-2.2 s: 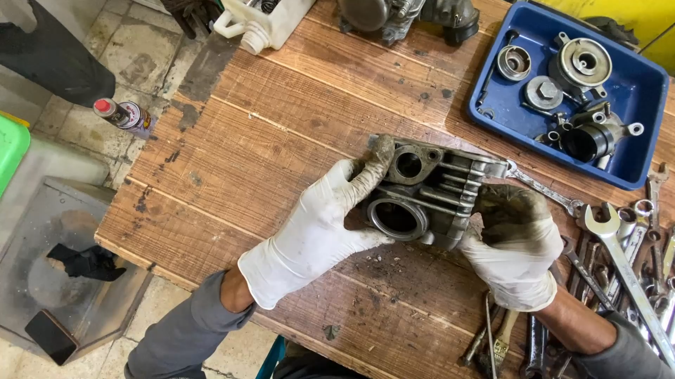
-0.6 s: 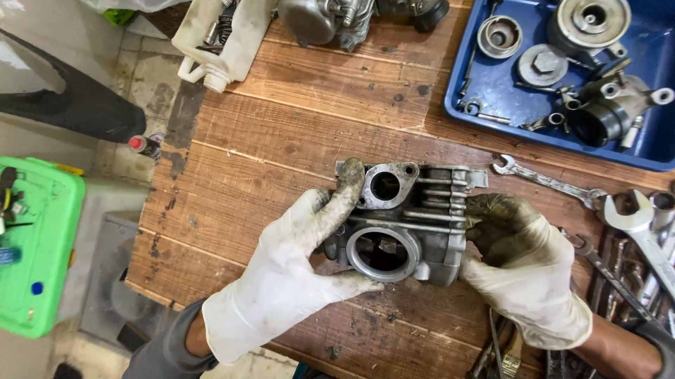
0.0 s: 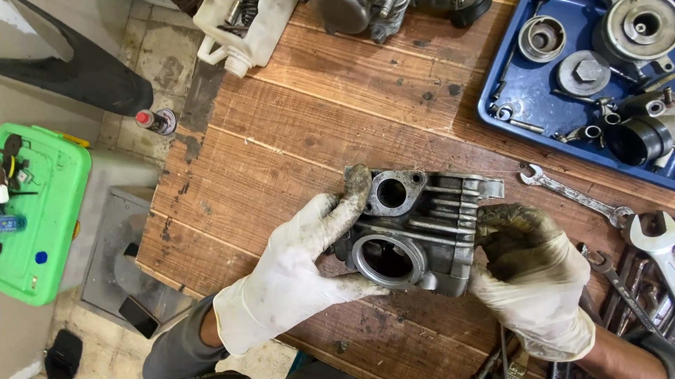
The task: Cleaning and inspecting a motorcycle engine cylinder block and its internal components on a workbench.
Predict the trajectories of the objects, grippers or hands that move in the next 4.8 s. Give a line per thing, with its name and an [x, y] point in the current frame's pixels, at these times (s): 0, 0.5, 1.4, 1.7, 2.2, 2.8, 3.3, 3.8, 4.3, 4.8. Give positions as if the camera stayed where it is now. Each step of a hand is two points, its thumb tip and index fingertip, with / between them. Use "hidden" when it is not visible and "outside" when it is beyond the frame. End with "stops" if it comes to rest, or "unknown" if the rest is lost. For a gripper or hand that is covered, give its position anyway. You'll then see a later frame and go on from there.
grey finned cylinder head: [413, 231] [415, 238] [414, 244] [414, 243] [392, 242] [352, 230] [344, 236] [350, 227] [341, 247] [341, 237]
left hand: [383, 283]/[365, 193] [384, 291]/[361, 208] [381, 298]/[357, 218] [380, 297]/[358, 219] [358, 292]/[343, 212] [303, 249]/[296, 180] [305, 292]/[277, 196] [347, 250]/[296, 185] [283, 279]/[290, 193] [268, 240]/[276, 171]
right hand: [471, 250]/[485, 216] [468, 251]/[489, 220] [451, 270]/[477, 237] [455, 272]/[472, 236] [464, 263]/[454, 225] [394, 252]/[446, 151] [360, 260]/[382, 148] [355, 251]/[364, 158] [398, 257]/[417, 150] [405, 280]/[410, 206]

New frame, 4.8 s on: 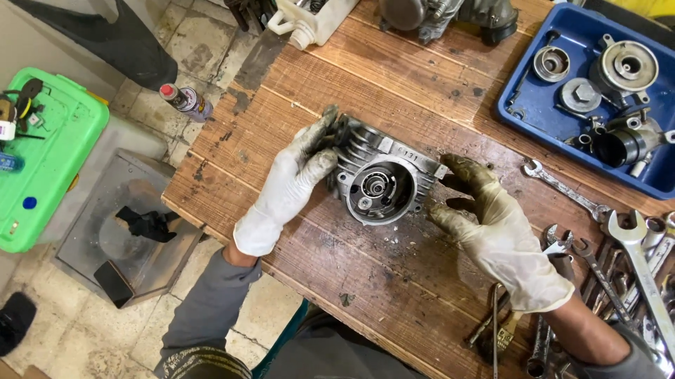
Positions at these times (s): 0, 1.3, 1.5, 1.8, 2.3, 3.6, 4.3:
grey finned cylinder head: [384, 174] [385, 186] [382, 183] [381, 180] [384, 179] [398, 161] [436, 157]
left hand: [331, 158]/[335, 115] [367, 171]/[372, 126] [363, 163]/[369, 123] [350, 143]/[367, 115] [360, 149]/[367, 107] [389, 173]/[358, 101] [408, 157]/[385, 103]
right hand: [433, 214]/[442, 159] [406, 234]/[457, 160] [404, 223]/[467, 152] [413, 196]/[473, 135] [437, 174]/[460, 132] [445, 288]/[452, 234] [456, 292]/[499, 249]

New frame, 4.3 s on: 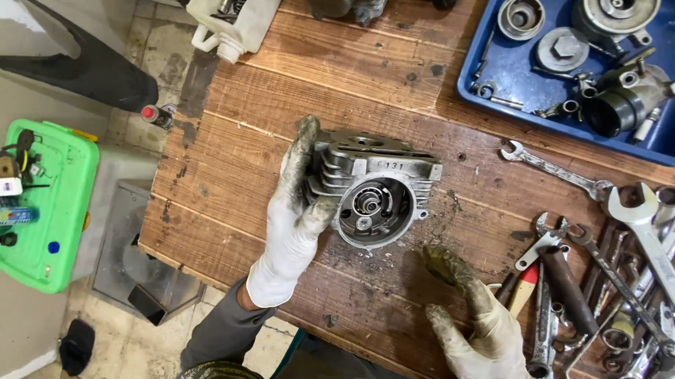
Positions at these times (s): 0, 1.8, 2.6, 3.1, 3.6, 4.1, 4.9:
grey finned cylinder head: [371, 187] [376, 181] [368, 187] [355, 189] [377, 189] [366, 235] [404, 240]
left hand: [327, 204]/[310, 128] [335, 217]/[318, 127] [318, 200]/[312, 131] [321, 150]/[327, 117] [363, 208]/[335, 132] [408, 286]/[314, 201] [344, 237]/[360, 195]

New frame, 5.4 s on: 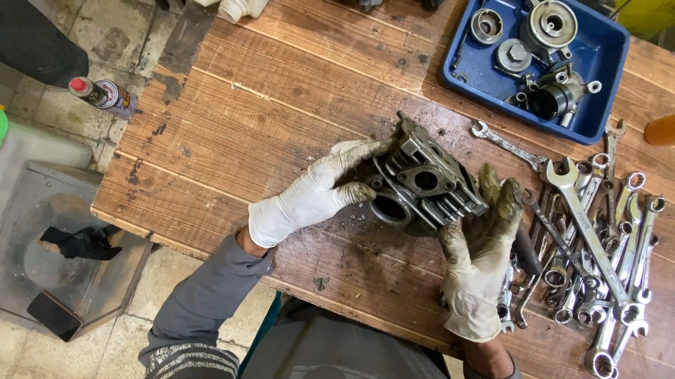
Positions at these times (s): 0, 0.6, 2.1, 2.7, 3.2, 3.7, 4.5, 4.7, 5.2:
grey finned cylinder head: [422, 179] [417, 179] [374, 136] [372, 145] [378, 141] [379, 137] [370, 136] stops
intake manifold with black rubber collar: [556, 96] [556, 96] [556, 96] [556, 96] [570, 85] [592, 63] [592, 69] stops
steel rocker arm: [530, 83] [530, 83] [530, 83] [530, 83] [530, 83] [530, 83] [540, 77] [560, 81] [490, 143]
left hand: [368, 193]/[382, 147] [395, 218]/[358, 138] [385, 156]/[438, 89] [368, 168]/[432, 126] [376, 171]/[441, 122] [378, 171]/[438, 123] [419, 102]/[435, 55] [414, 87]/[424, 41] [365, 137]/[370, 118]
right hand: [451, 234]/[515, 183] [444, 232]/[514, 179] [458, 258]/[488, 195] [607, 128]/outside [576, 103]/[608, 34] [606, 90]/outside [537, 74]/[549, 77] [566, 73]/[568, 53] [503, 131]/[524, 80]

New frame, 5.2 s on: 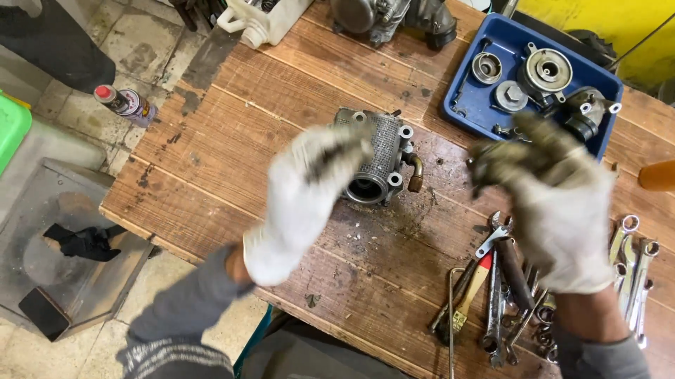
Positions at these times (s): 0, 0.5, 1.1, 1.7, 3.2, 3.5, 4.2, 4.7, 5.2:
grey finned cylinder head: [369, 155] [369, 155] [368, 156] [368, 178] [361, 180] [382, 176] [381, 152] stops
steel rocker arm: [480, 174] [390, 228] [402, 243] [409, 215] [409, 205] [438, 216] [439, 213] [379, 221] [377, 207]
left hand: [360, 158]/[366, 142] [383, 253]/[383, 224] [335, 179]/[325, 158] [361, 246]/[355, 220] [363, 249]/[351, 220] [399, 228]/[376, 210] [356, 192]/[351, 156] [383, 241]/[373, 218] [377, 215]/[374, 205]
right hand: [490, 164]/[512, 118] [394, 242]/[408, 193] [405, 250]/[417, 203] [407, 213]/[429, 174] [402, 209]/[423, 174] [437, 216]/[476, 182] [429, 222]/[476, 185] [398, 235]/[399, 209] [388, 218]/[394, 193]

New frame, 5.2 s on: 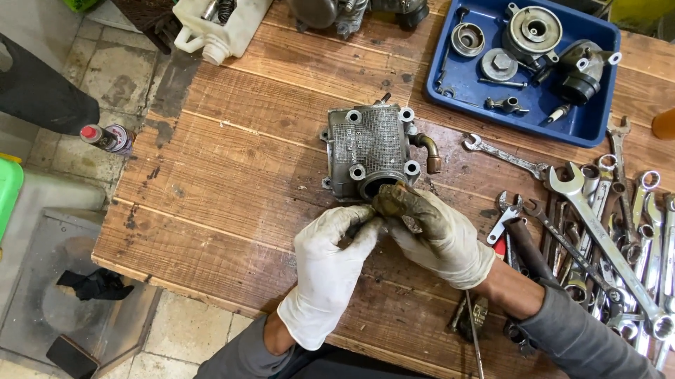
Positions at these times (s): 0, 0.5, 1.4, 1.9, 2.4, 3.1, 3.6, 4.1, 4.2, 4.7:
steel rocker arm: [376, 214] [378, 190] [378, 197] [382, 200] [377, 189] [381, 190] [380, 192] [381, 189] [379, 190] [386, 191]
left hand: [376, 223]/[371, 213] [379, 200]/[372, 197] [384, 214]/[373, 200] [386, 213]/[381, 211] [379, 194]/[370, 192] [383, 195]/[373, 197] [374, 204]/[371, 194] [323, 194]/[325, 175] [320, 185]/[314, 159] [357, 177]/[343, 150]
right hand: [389, 223]/[391, 196] [414, 205]/[457, 159] [400, 224]/[424, 163] [424, 222]/[447, 163] [433, 223]/[456, 165] [409, 249]/[443, 173] [400, 242]/[439, 168] [380, 205]/[432, 155] [383, 203]/[430, 158] [399, 205]/[419, 179]

